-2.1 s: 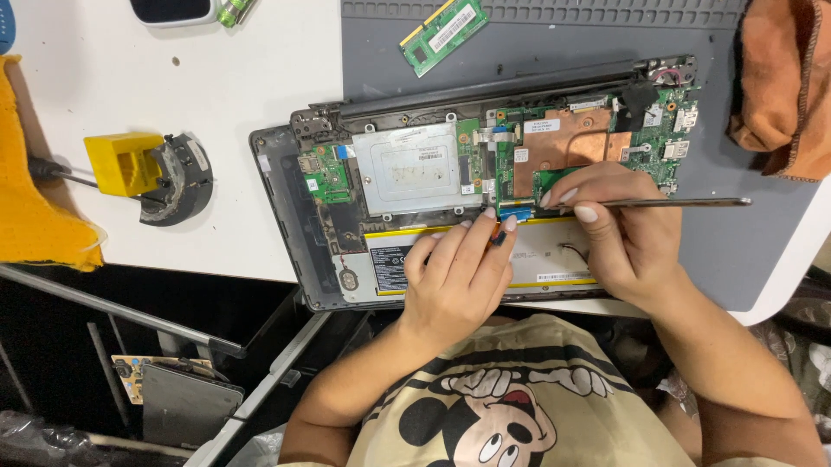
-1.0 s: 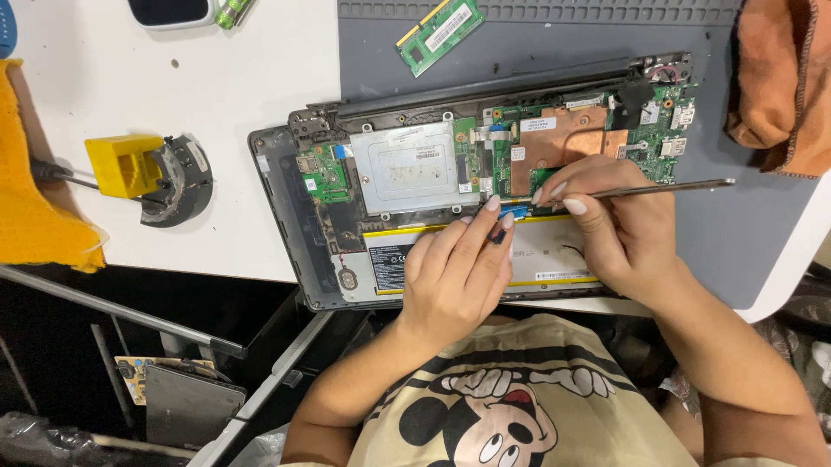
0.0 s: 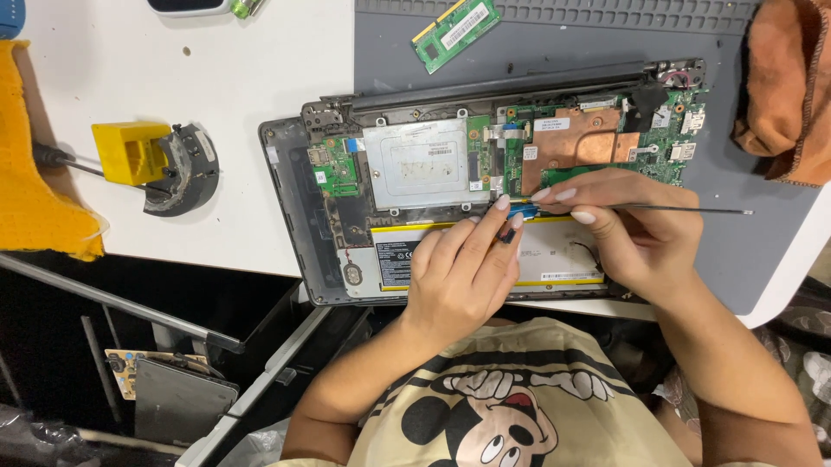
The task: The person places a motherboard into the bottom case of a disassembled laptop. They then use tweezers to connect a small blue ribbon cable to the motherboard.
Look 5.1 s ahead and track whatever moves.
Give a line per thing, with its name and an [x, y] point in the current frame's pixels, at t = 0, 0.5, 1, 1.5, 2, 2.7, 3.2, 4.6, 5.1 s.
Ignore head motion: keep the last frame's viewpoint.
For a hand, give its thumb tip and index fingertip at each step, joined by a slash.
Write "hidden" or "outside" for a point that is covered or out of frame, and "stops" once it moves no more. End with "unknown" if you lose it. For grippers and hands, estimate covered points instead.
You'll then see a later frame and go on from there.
metal tweezers: [641, 208] [637, 207] [651, 198] [662, 202] [649, 221] [652, 215] [649, 207] [675, 207] [657, 202]
small blue ribbon cable: [525, 210] [524, 210] [525, 211] [524, 211] [525, 210] [524, 211] [524, 211] [542, 215] [551, 212]
left hand: [516, 236]/[517, 221] [517, 237]/[518, 218] [511, 243]/[518, 218] [506, 245]/[516, 216] [508, 245]/[517, 217] [507, 249]/[532, 218] [509, 248]/[532, 214] [536, 214]/[526, 216] [544, 208]/[534, 209]
right hand: [583, 207]/[563, 201] [576, 203]/[558, 196] [589, 197]/[570, 195] [597, 201]/[583, 201] [589, 213]/[573, 206] [591, 208]/[580, 203] [592, 206]/[580, 203] [620, 201]/[595, 203] [609, 201]/[579, 210]

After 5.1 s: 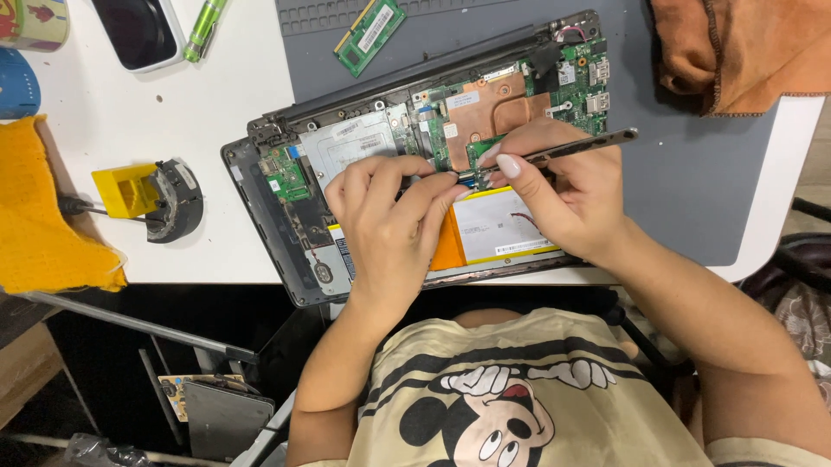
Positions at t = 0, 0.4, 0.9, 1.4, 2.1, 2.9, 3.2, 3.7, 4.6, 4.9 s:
metal tweezers: [556, 153] [549, 153] [550, 153] [551, 155] [550, 156] [535, 177] [526, 185] [597, 142] [504, 193] [508, 192]
small blue ribbon cable: [467, 182] [466, 181] [464, 182] [467, 184] [465, 187] [462, 188] [459, 191] [456, 194] stops
left hand: [459, 179]/[453, 181] [460, 177]/[449, 180] [462, 181]/[448, 181] [456, 181]/[452, 185] [459, 181]/[446, 178] [456, 188]/[444, 183] [437, 193]/[438, 192] [432, 183]/[437, 191] [436, 183]/[434, 186] [429, 181]/[435, 188]
right hand: [506, 159]/[491, 175] [504, 158]/[491, 172] [502, 159]/[486, 166] [505, 160]/[491, 166] [503, 164]/[488, 172] [489, 174]/[481, 176] [483, 179]/[475, 182] [537, 159]/[527, 163] [487, 179]/[486, 180] [497, 178]/[487, 179]

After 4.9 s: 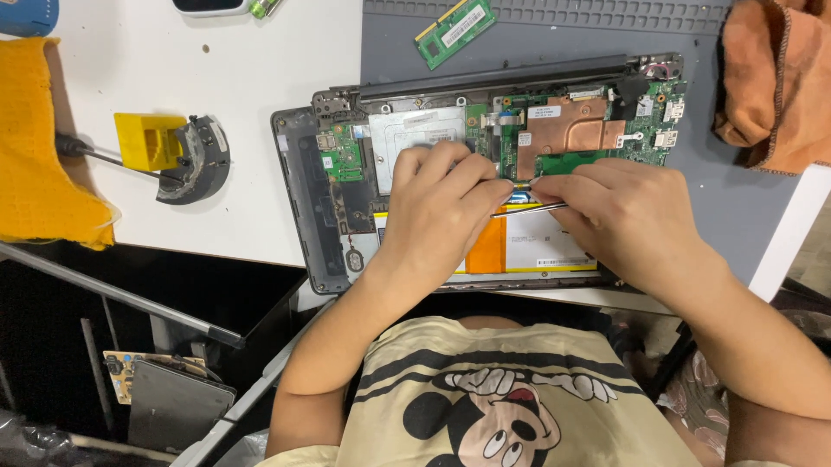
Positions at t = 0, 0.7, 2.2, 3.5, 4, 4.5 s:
metal tweezers: [564, 205] [569, 198] [626, 209] [629, 210] [632, 204] [640, 204]
left hand: [497, 181]/[504, 188] [498, 193]/[509, 192] [487, 214]/[500, 197] stops
right hand: [554, 190]/[545, 189] [550, 189]/[544, 187] [584, 203]/[577, 199] [598, 187]/[585, 198] [594, 186]/[583, 193] [595, 201]/[595, 189]

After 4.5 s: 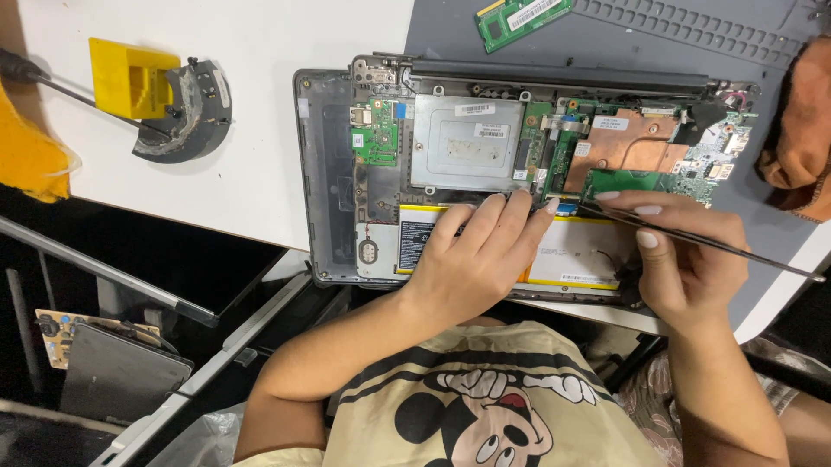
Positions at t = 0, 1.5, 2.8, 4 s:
metal tweezers: [696, 239] [673, 251] [650, 242] [694, 253]
left hand: [530, 225]/[549, 206] [538, 226]/[547, 210] [544, 227]/[533, 223] [536, 239]/[541, 218]
right hand: [648, 227]/[647, 214] [646, 213]/[630, 224] [606, 224]/[604, 217] [631, 236]/[640, 222]

